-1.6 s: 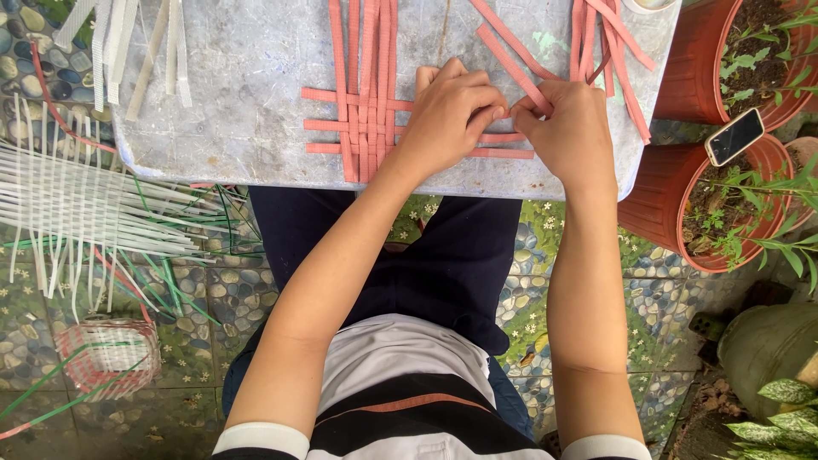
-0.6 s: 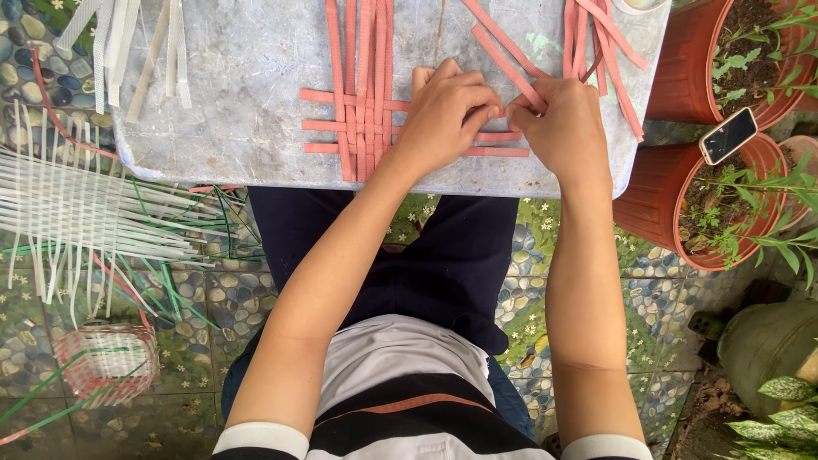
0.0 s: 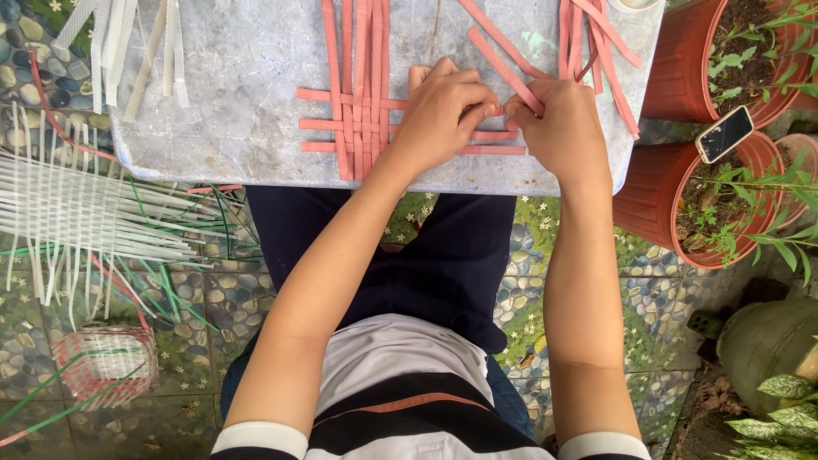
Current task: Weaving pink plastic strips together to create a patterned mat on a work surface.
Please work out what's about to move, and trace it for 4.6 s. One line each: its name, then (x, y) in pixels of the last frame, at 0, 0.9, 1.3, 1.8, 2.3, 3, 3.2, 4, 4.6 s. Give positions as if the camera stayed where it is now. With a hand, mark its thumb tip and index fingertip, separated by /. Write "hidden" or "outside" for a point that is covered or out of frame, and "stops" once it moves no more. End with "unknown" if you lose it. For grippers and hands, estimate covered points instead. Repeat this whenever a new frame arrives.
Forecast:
right hand: (521, 112)/(515, 133) (515, 114)/(526, 130) (513, 115)/(526, 131) (515, 115)/(523, 129) (514, 112)/(531, 130) (510, 113)/(514, 129) (515, 109)/(526, 129) (519, 104)/(545, 117) (517, 109)/(543, 123)

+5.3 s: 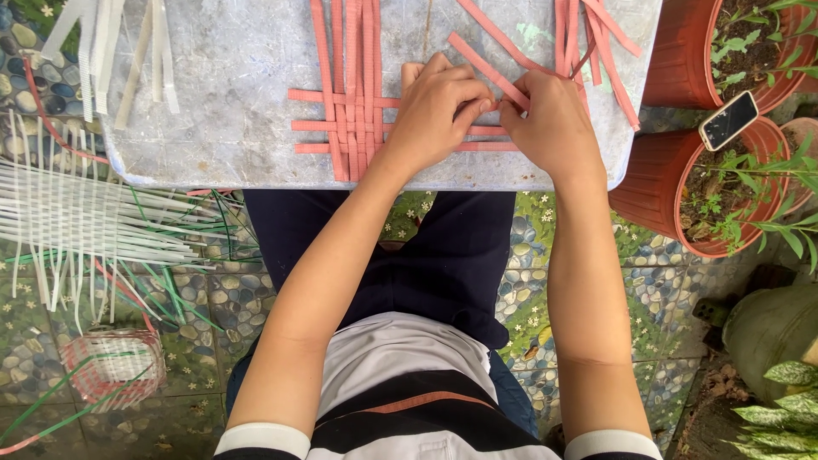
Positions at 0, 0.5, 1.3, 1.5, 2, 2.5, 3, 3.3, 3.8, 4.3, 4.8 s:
pink plastic strip: (521, 100) (522, 100) (531, 94) (577, 58) (568, 75) (580, 164) (591, 159) stops
right hand: (513, 105)/(532, 119) (518, 99)/(536, 119) (529, 102)/(521, 109) (587, 71)/(558, 67) (571, 103)/(551, 104) (522, 114)/(528, 130) (511, 113)/(530, 133) (512, 110)/(529, 135) stops

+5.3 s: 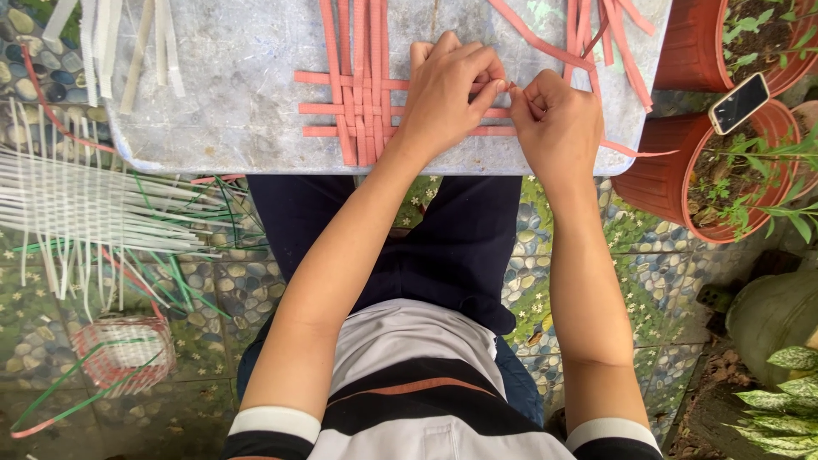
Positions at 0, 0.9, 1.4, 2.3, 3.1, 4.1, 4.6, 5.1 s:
pink plastic strip: (597, 141) (599, 139) (602, 134) (602, 131) (609, 128) (607, 131) (603, 134) (612, 132)

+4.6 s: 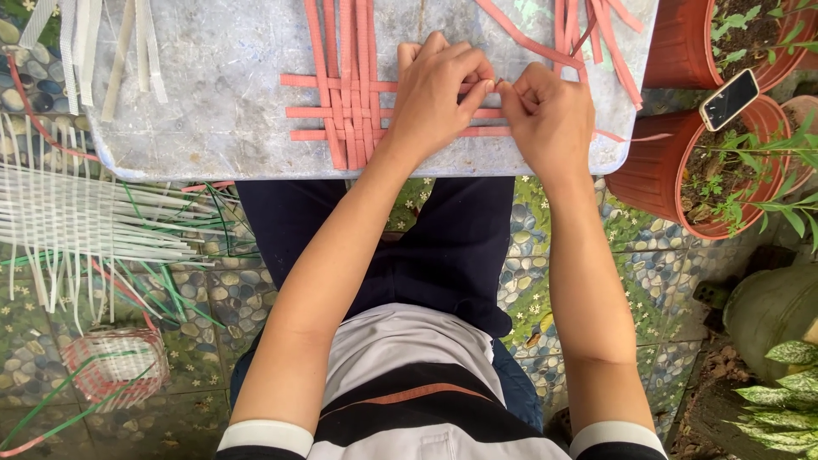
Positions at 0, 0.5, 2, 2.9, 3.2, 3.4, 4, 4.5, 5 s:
pink plastic strip: (593, 129) (603, 128) (561, 111) (561, 118) (563, 106) (557, 105) (572, 99) (720, 90) (711, 130)
right hand: (507, 87)/(528, 112) (515, 83)/(538, 108) (520, 85)/(531, 105) (519, 94)/(522, 102) (530, 82)/(530, 95) (527, 78)/(514, 89) (527, 76)/(527, 102) (699, 80)/(666, 109) (695, 112)/(650, 163)

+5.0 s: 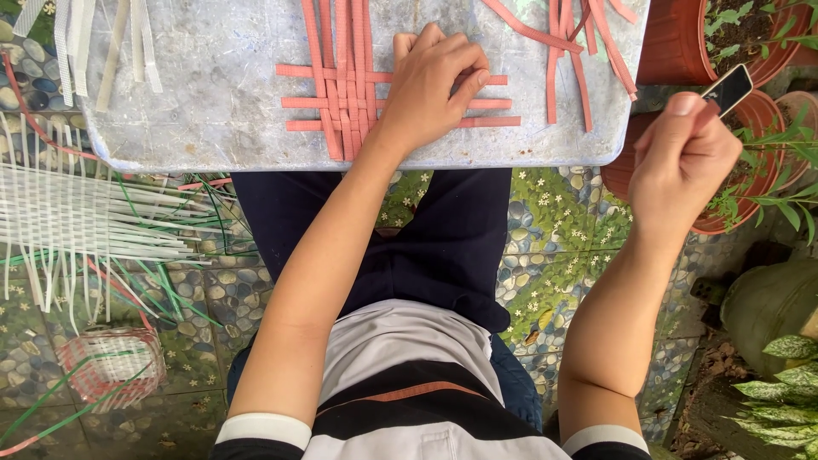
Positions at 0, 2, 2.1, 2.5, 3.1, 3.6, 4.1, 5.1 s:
pink plastic strip: (706, 118) (588, 130) (687, 190) (511, 62) (467, 46) (460, 43) (460, 48) (452, 48)
left hand: (487, 70)/(476, 84) outside/(437, 2) unknown
right hand: (689, 99)/(646, 151) (585, 140)/(563, 144) (602, 103)/(577, 96) (410, 42)/(416, 58) (396, 45)/(388, 40) (393, 43)/(383, 43) (387, 43)/(372, 36) (380, 39)/(375, 26)

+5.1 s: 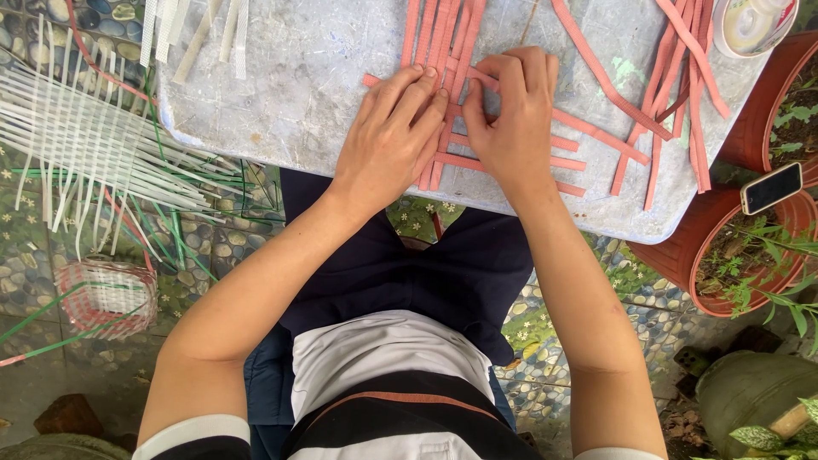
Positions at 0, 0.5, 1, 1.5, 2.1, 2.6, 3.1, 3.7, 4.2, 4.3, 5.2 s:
pink plastic strip: (551, 112) (555, 111) (557, 109) (544, 101) (539, 105) (536, 96) (530, 101) (538, 91) (532, 85) (528, 84) (507, 82)
right hand: (479, 81)/(480, 70) (484, 84)/(475, 86) (477, 68)/(478, 66) (476, 78)/(478, 66) (483, 65)/(481, 73) (484, 65)/(486, 71) (491, 53)/(492, 73) (481, 61)/(480, 72) (480, 57)/(489, 69) (480, 58)/(481, 58) (485, 71)/(473, 79)

